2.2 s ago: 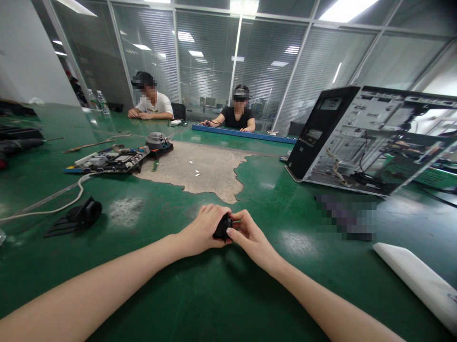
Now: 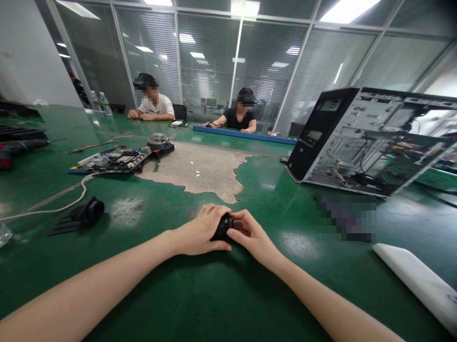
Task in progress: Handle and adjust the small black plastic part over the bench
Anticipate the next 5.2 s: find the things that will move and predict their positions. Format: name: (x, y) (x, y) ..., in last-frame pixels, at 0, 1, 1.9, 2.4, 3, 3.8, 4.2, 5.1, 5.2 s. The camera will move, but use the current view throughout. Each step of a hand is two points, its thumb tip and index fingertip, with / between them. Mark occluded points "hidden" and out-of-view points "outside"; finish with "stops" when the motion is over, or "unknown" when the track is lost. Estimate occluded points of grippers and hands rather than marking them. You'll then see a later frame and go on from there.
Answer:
left hand: (230, 250)/(235, 214) (226, 241)/(234, 216) stops

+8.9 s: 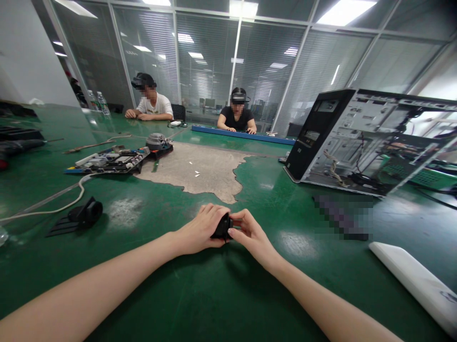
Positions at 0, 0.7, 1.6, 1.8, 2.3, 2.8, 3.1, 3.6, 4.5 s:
small black ring nut: (231, 224) (231, 223) (231, 224) (231, 224) (231, 224) (231, 224) (231, 224) (232, 224) (240, 221)
right hand: (229, 230)/(232, 222) (230, 229)/(233, 222) (228, 231)/(230, 219) (230, 230)/(234, 223) (229, 232)/(232, 222) (228, 231)/(231, 220) (231, 228)/(233, 221) (231, 228)/(234, 223) (239, 220)/(242, 212)

